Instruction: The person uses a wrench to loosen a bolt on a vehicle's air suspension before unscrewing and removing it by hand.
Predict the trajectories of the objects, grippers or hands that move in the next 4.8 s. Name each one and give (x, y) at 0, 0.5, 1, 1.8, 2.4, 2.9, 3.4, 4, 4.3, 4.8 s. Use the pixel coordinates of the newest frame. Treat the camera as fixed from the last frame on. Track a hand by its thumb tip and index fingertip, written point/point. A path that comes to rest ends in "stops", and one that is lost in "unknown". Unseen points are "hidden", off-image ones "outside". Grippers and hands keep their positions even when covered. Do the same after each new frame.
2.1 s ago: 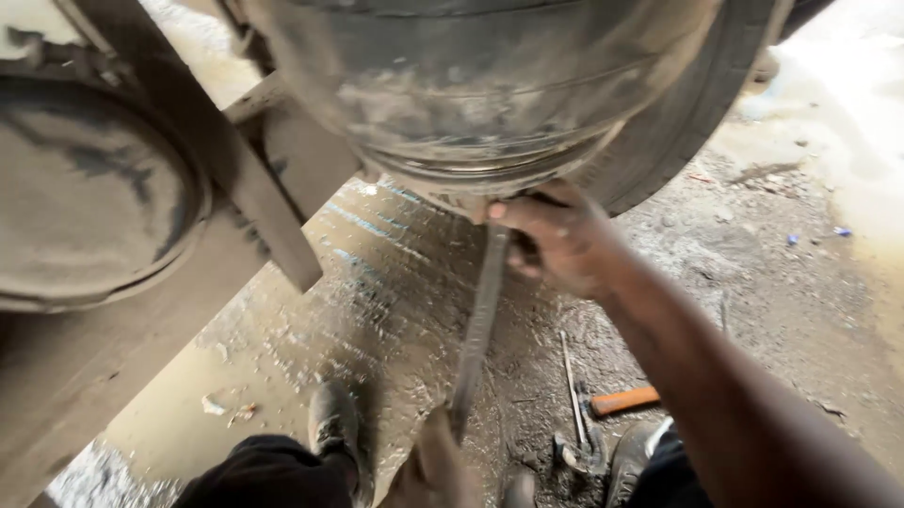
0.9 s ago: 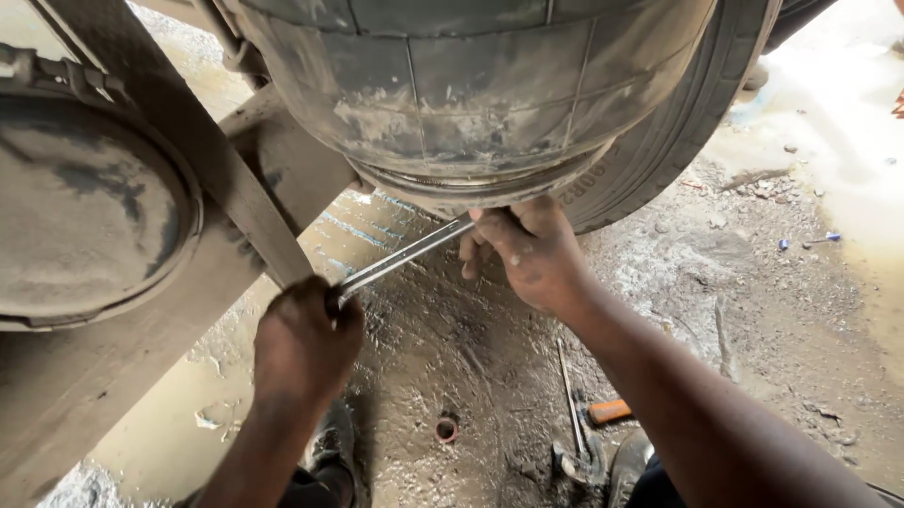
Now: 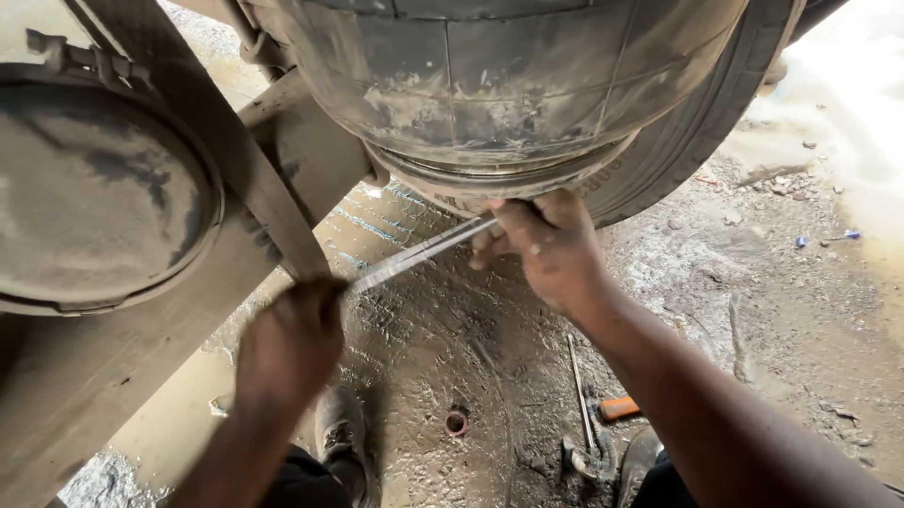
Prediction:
long steel ring wrench: (400, 262) (401, 235) (467, 332) (401, 227) (460, 332) (459, 325) (458, 330) (401, 245) (387, 213) (399, 236)
left hand: (339, 294)/(344, 286) (346, 262)/(333, 277) unknown
right hand: (499, 194)/(484, 208) (493, 192)/(484, 195) (503, 208)/(498, 211) (500, 193)/(490, 204) (508, 210)/(499, 214) (507, 210)/(502, 208) (504, 217)/(495, 215) (495, 194)/(483, 207) (498, 185)/(483, 206) (495, 196)/(482, 191)

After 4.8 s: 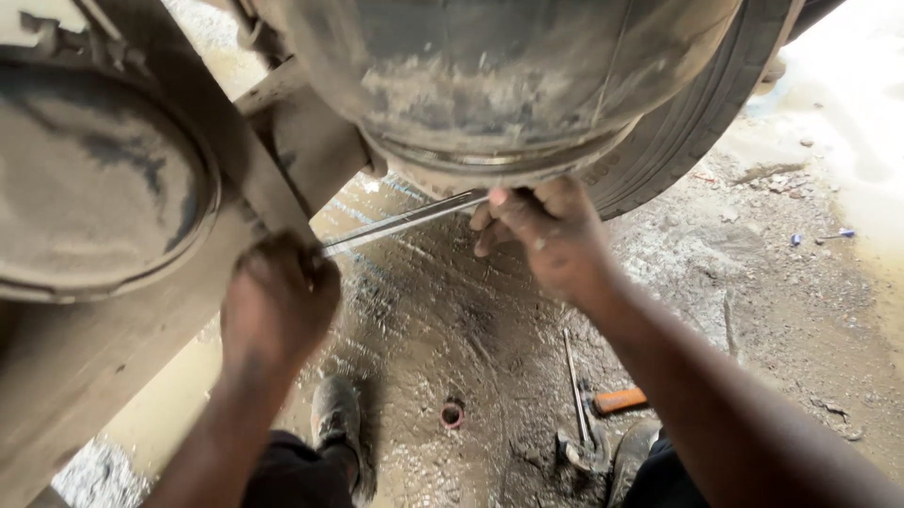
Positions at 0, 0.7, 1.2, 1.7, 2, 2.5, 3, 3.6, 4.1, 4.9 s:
long steel ring wrench: (393, 224) (422, 301) (394, 205) (471, 324) (466, 318) (392, 218) (399, 226) (397, 221) (470, 313) (398, 216)
left hand: (320, 267)/(311, 273) (370, 380)/(361, 357) (331, 221)/(316, 229) (415, 427)/(396, 402) (436, 452)/(415, 416) (320, 234)/(317, 238) (345, 239)/(333, 252) (324, 254)/(325, 266) (440, 429)/(420, 399) (349, 246)/(326, 265)
right hand: (487, 185)/(474, 180) (491, 202)/(482, 211) (495, 174)/(478, 192) (501, 197)/(485, 209) (502, 202)/(488, 210) (492, 182)/(485, 207) (498, 174)/(488, 191) (493, 188)/(486, 190) (500, 202)/(490, 209) (493, 181)/(479, 186)

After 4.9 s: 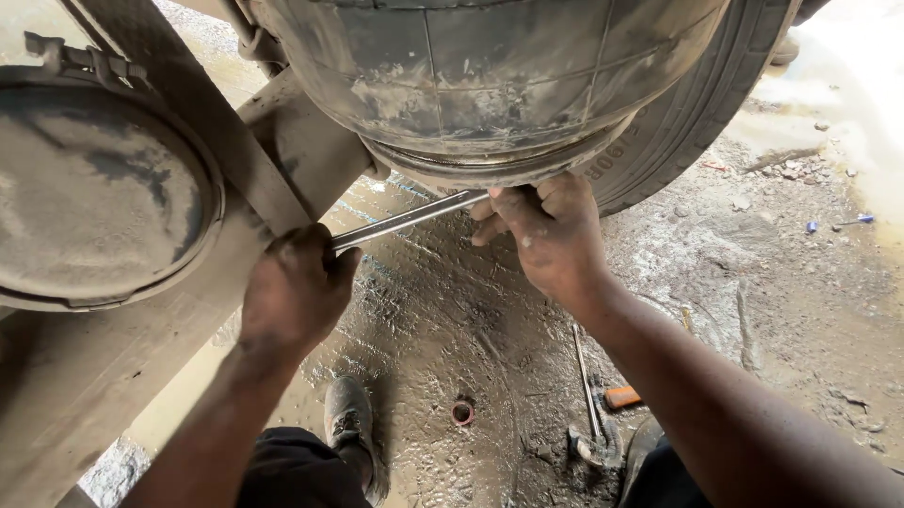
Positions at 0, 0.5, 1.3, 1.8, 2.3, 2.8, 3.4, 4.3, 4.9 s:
long steel ring wrench: (400, 220) (472, 319) (394, 212) (392, 231) (463, 312) (392, 216) (410, 292) (449, 312) (395, 241)
left hand: (353, 252)/(331, 271) (501, 440)/(413, 400) (340, 230)/(326, 241) (341, 264)/(328, 281) unknown
right hand: (492, 183)/(479, 189) (497, 196)/(485, 206) (490, 180)/(479, 196) (483, 187)/(475, 185) (497, 200)/(484, 205) (494, 184)/(481, 193) (496, 200)/(477, 191) (501, 198)/(488, 200) (500, 185)/(490, 198)

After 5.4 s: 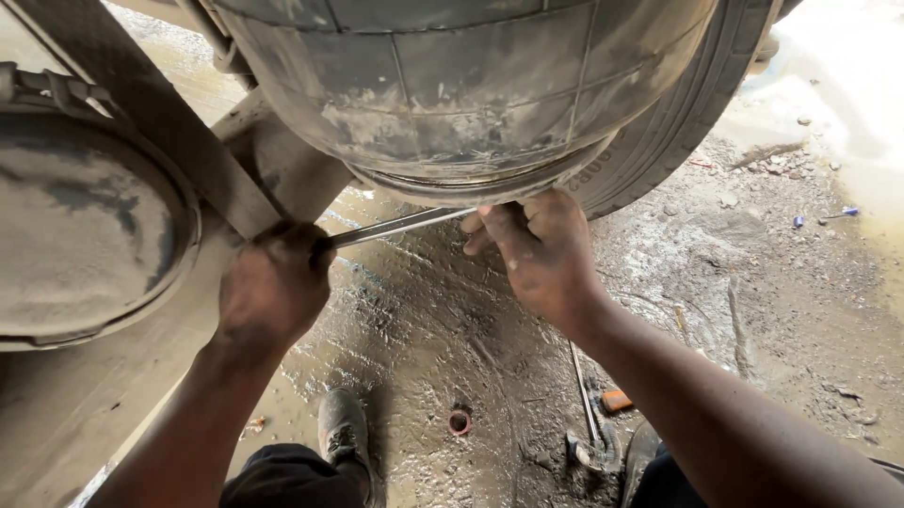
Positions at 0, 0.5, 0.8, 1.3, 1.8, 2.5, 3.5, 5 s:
long steel ring wrench: (391, 227) (380, 218) (381, 223) (395, 255) (478, 334) (383, 233) (466, 328) (448, 318)
left hand: (330, 249)/(327, 253) (333, 234)/(323, 234) (332, 246)/(319, 249) (338, 296)/(331, 296) (481, 470)/(441, 420) (315, 271)/(310, 265) unknown
right hand: (484, 192)/(471, 206) (480, 188)/(470, 206) (478, 191)/(469, 208) (483, 205)/(472, 212) (491, 220)/(474, 220) (479, 194)/(466, 198) (491, 215)/(478, 229) (488, 214)/(479, 222)

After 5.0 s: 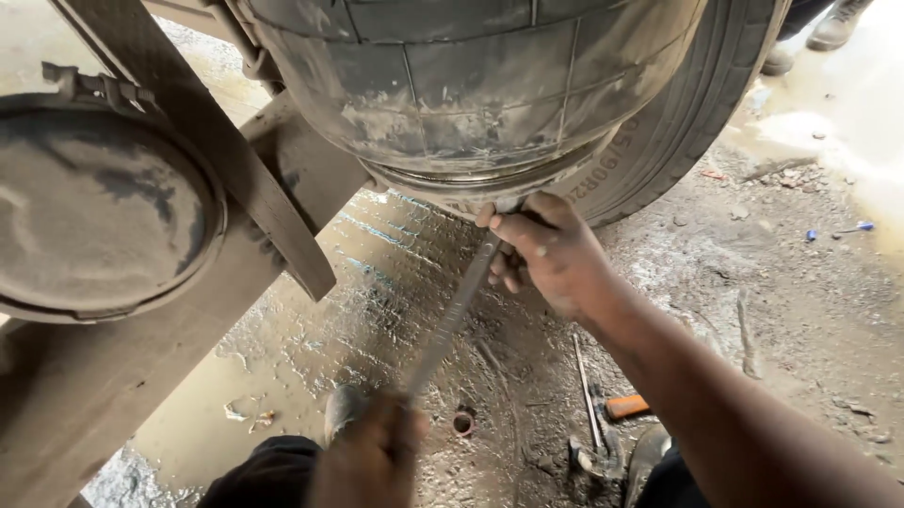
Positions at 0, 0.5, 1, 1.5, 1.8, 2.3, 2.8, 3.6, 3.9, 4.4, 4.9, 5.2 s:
long steel ring wrench: (452, 317) (388, 242) (415, 291) (437, 310) (398, 239) (391, 229) (463, 328) (389, 231) (391, 230) (389, 233) (420, 319) (409, 317)
left hand: (416, 412)/(404, 422) (338, 264)/(322, 277) (370, 371)/(354, 371) (383, 406)/(383, 381) (337, 264)/(329, 272) (332, 245)/(325, 262) (446, 476)/(395, 434) (336, 252)/(319, 266) (348, 254)/(327, 268) (326, 254)/(316, 273) (397, 440)/(364, 441) (378, 388)/(350, 433)
right hand: (492, 219)/(483, 226) (486, 199)/(478, 215) (487, 210)/(476, 208) (492, 213)/(484, 224) (491, 194)/(481, 214) (487, 204)/(482, 217) (501, 217)/(488, 228) (486, 197)/(475, 218) (484, 199)/(474, 212) (486, 205)/(474, 200) (486, 225)/(470, 219) (485, 221)/(470, 217)

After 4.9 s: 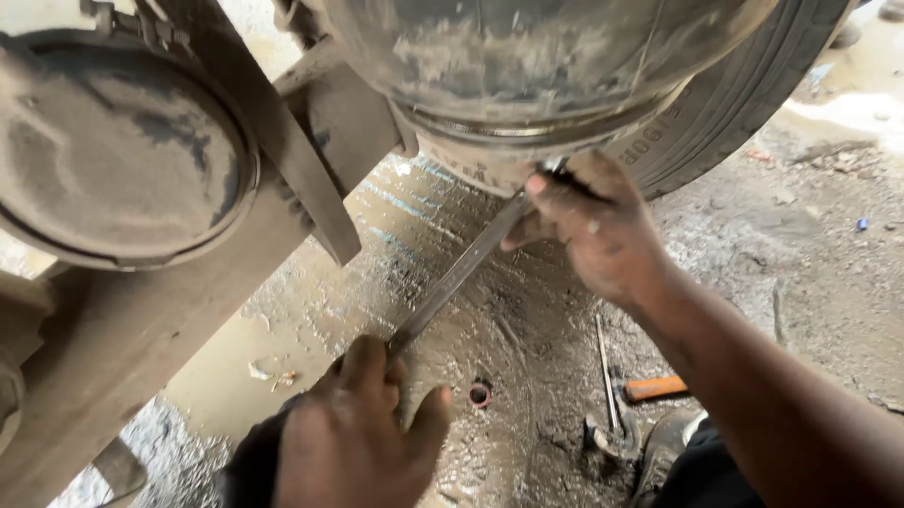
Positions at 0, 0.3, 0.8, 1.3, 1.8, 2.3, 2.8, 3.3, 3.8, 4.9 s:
long steel ring wrench: (458, 274) (449, 269) (551, 301) (709, 291) (484, 283) (437, 225) (434, 229) (445, 247) (484, 274) (521, 284)
left hand: (428, 392)/(396, 391) (418, 337)/(387, 379) (568, 369)/(568, 439) (833, 342)/(859, 430) (450, 365)/(430, 397) (361, 269)/(363, 299) (375, 267)/(367, 301) (395, 290)/(388, 320) (455, 334)/(447, 373) (521, 161)/(543, 150)
right hand: (533, 178)/(515, 172) (532, 173)/(515, 170) (565, 167)/(532, 161) (626, 206)/(575, 189) (544, 179)/(541, 199) (545, 152)/(536, 176) (544, 149)/(523, 174) (457, 209)/(445, 213) (472, 224)/(480, 244) (517, 252)/(505, 272)

